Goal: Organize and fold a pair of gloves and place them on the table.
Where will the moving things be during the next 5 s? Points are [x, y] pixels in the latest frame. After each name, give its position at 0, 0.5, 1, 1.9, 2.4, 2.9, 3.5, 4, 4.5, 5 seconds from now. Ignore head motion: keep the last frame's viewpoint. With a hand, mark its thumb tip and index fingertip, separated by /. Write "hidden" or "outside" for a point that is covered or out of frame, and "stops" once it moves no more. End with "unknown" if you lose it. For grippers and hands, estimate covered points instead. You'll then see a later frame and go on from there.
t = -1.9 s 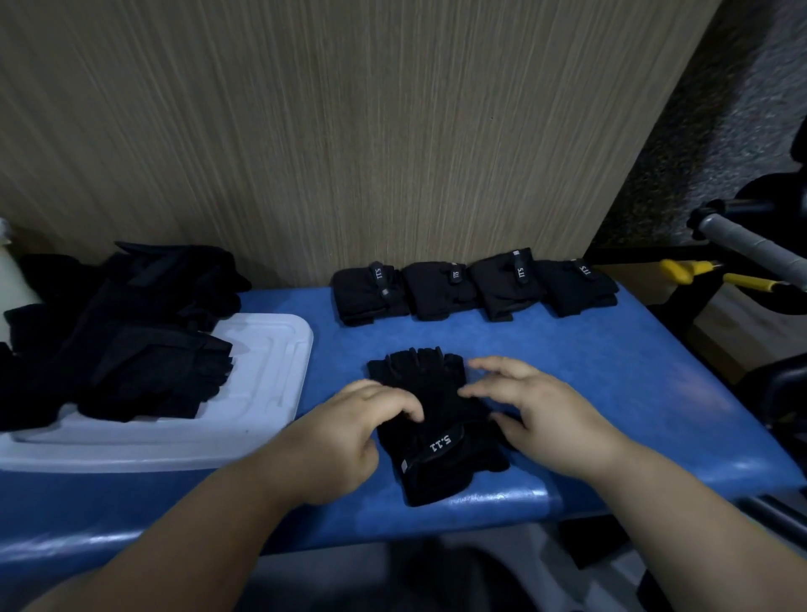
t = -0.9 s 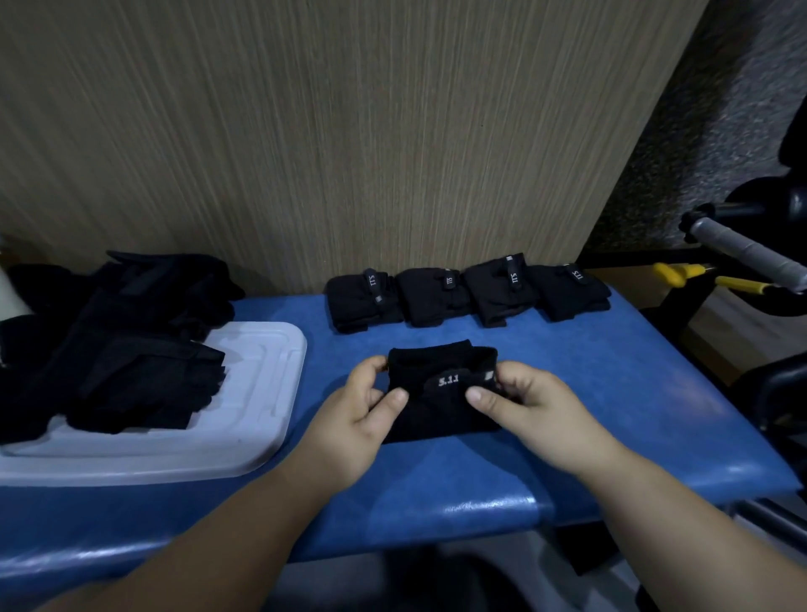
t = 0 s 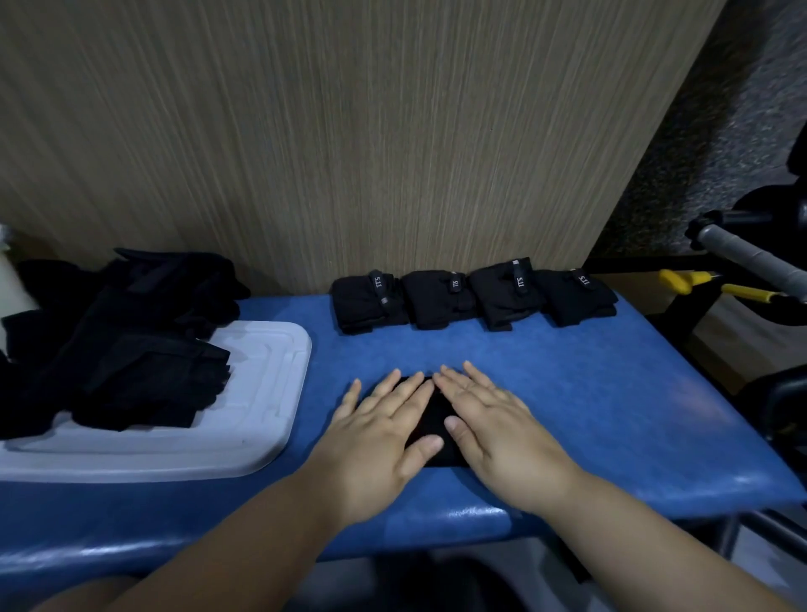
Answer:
pair of black fingerless gloves: [438, 423] [424, 418] [414, 408] [381, 304] [374, 283] [369, 297] [369, 300] [370, 289] stops
left hand: [436, 438]/[431, 371] [403, 424]/[380, 353] [412, 397]/[383, 400] [361, 281]/[370, 298] [361, 260]/[347, 268] [353, 279]/[353, 263] [354, 281]/[347, 269] [325, 299]/[324, 296] [136, 359]/[131, 353] [121, 362]/[103, 331]
right hand: [452, 418]/[432, 367] [442, 407]/[446, 378] [427, 423]/[450, 389] [388, 301]/[391, 293] [380, 266]/[407, 241] [374, 288]/[381, 266] [375, 293]/[381, 272] [369, 283]/[364, 275] [247, 357]/[242, 346] [166, 369]/[183, 372]

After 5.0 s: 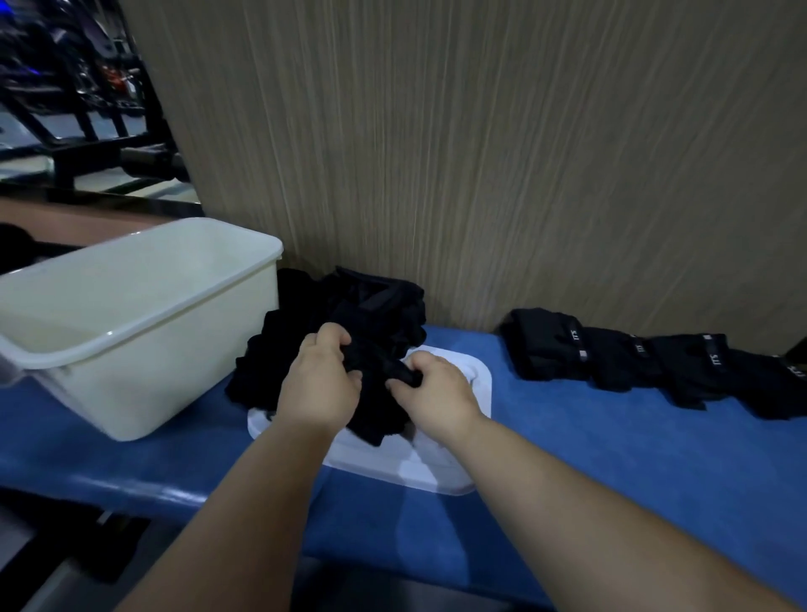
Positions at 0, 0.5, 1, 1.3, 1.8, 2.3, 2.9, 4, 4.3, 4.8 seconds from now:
black fingerless glove: [369, 389] [514, 441] [620, 474] [634, 479] [634, 480] [649, 488] [634, 482] [624, 480] [637, 487] [736, 501]
left hand: [356, 367]/[346, 338] [507, 415]/[491, 394] [598, 447]/[570, 440] [627, 463]/[602, 437] [615, 460]/[594, 458] [641, 483]/[591, 414] [633, 493]/[647, 445] [627, 496]/[608, 434] [627, 500]/[615, 440] [736, 522]/[711, 454]
right hand: [387, 379]/[400, 385] [533, 417]/[541, 415] [663, 445]/[653, 445] [666, 481]/[679, 440] [723, 437]/[733, 421] [692, 486]/[715, 485] [682, 505]/[643, 475] [650, 478]/[642, 431] [672, 469]/[680, 472] [786, 480]/[804, 471]

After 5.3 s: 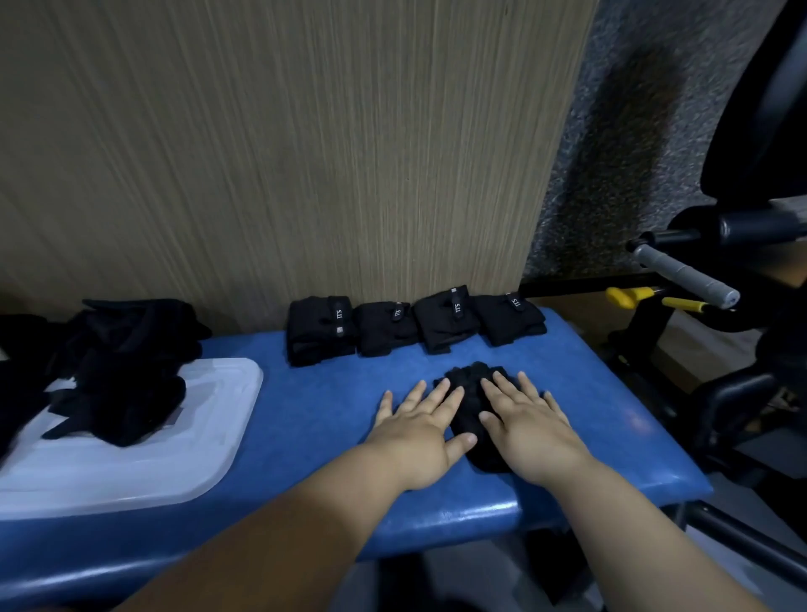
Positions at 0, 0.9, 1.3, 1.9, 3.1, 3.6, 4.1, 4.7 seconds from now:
black fingerless glove: [474, 414] [503, 411] stops
black fingerless glove: [124, 408] [124, 408] [114, 413] [123, 444] [323, 455] [297, 445] stops
black fingerless glove: hidden hidden hidden hidden [315, 375] [322, 375] [293, 362] [174, 382]
left hand: [470, 431]/[459, 385] [234, 413]/[236, 394] [117, 429]/[110, 411] [143, 468]/[155, 444] [335, 443]/[317, 432] [314, 395]/[300, 381] [280, 360]/[275, 371] [155, 394]/[138, 397]
right hand: [483, 407]/[483, 372] [322, 419]/[316, 413] [181, 407]/[185, 396] [194, 421]/[184, 414] [364, 457]/[367, 440] [363, 380]/[375, 354] [306, 360]/[311, 350] [217, 385]/[223, 368]

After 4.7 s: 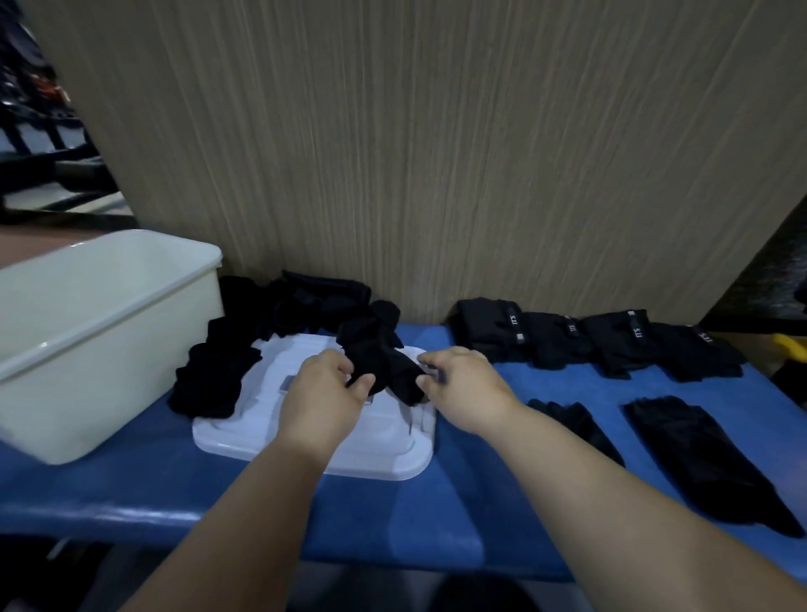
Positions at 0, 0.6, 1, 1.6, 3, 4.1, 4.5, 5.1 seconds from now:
black fingerless glove: [706, 461] [706, 461] [706, 461] [706, 461] [678, 459] [583, 438] [567, 437] [564, 434]
black fingerless glove: [577, 427] [600, 472] [605, 456] [595, 457] [614, 458] [612, 501] [603, 504] [605, 508]
left hand: [368, 371]/[350, 371] [553, 445]/[529, 419] [561, 424]/[521, 391] [528, 419]/[508, 373] [579, 475]/[566, 425] [554, 403]/[544, 443] [555, 403]/[532, 437] [548, 414]/[561, 410]
right hand: [421, 373]/[417, 356] [604, 455]/[620, 433] [601, 448]/[596, 415] [589, 456]/[589, 406] [691, 465]/[750, 487] [626, 426]/[632, 430] [590, 435]/[597, 401] [601, 407]/[596, 406]

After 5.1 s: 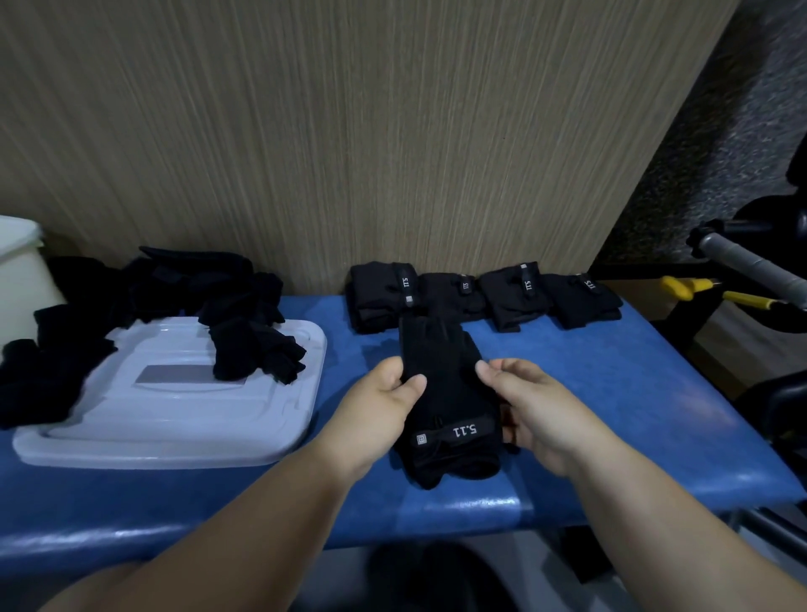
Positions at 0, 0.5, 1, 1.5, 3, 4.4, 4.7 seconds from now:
black fingerless glove: [445, 394] [445, 406] [446, 413] [446, 417] [446, 395] [441, 415] [433, 417]
black fingerless glove: [441, 468] [443, 470] [444, 474] [447, 476] [469, 434] [450, 444] [436, 444]
left hand: [421, 376]/[435, 370] [413, 372]/[407, 370] [404, 385]/[396, 363] [437, 407]/[440, 367] [436, 426]/[437, 403] [446, 425]/[438, 368] [440, 453]/[426, 372]
right hand: [470, 363]/[474, 363] [466, 387]/[473, 354] [461, 408]/[462, 381] [453, 413]/[442, 365] [489, 463]/[464, 402] [450, 402]/[439, 355] [447, 405]/[439, 363]

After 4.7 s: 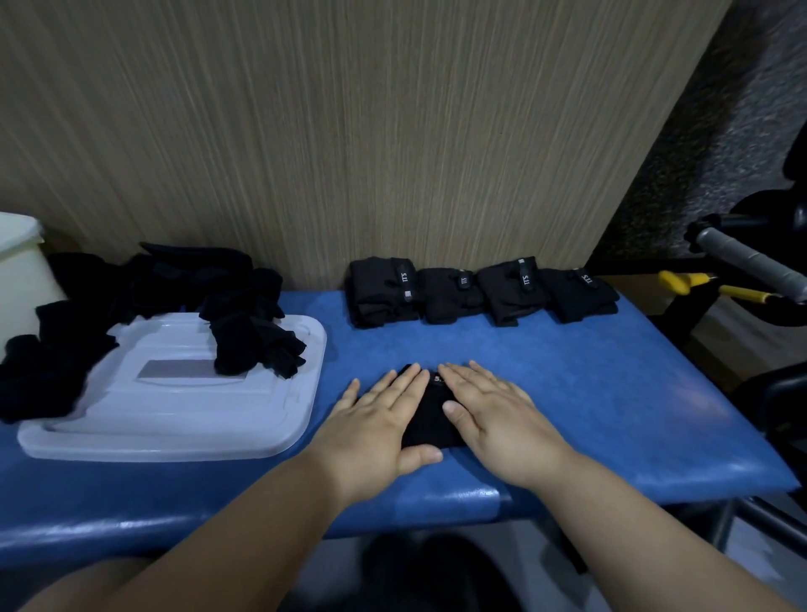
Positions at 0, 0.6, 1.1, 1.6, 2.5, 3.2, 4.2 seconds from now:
black fingerless glove: [431, 409] [428, 402] [429, 370] [449, 335] [441, 270] [432, 284] [439, 276]
black fingerless glove: [435, 435] [423, 432] [426, 403] [442, 364] [441, 296] [434, 308] [442, 301]
left hand: [439, 444]/[425, 365] [403, 379]/[387, 410] [412, 363]/[405, 353] [416, 297]/[424, 311] [419, 265]/[406, 245] [417, 276]/[413, 252] [267, 313]/[270, 298]
right hand: [445, 397]/[438, 357] [436, 406]/[477, 342] [445, 356]/[457, 348] [458, 333]/[457, 322] [448, 263]/[466, 262] [441, 277]/[445, 258] [343, 324]/[334, 320]

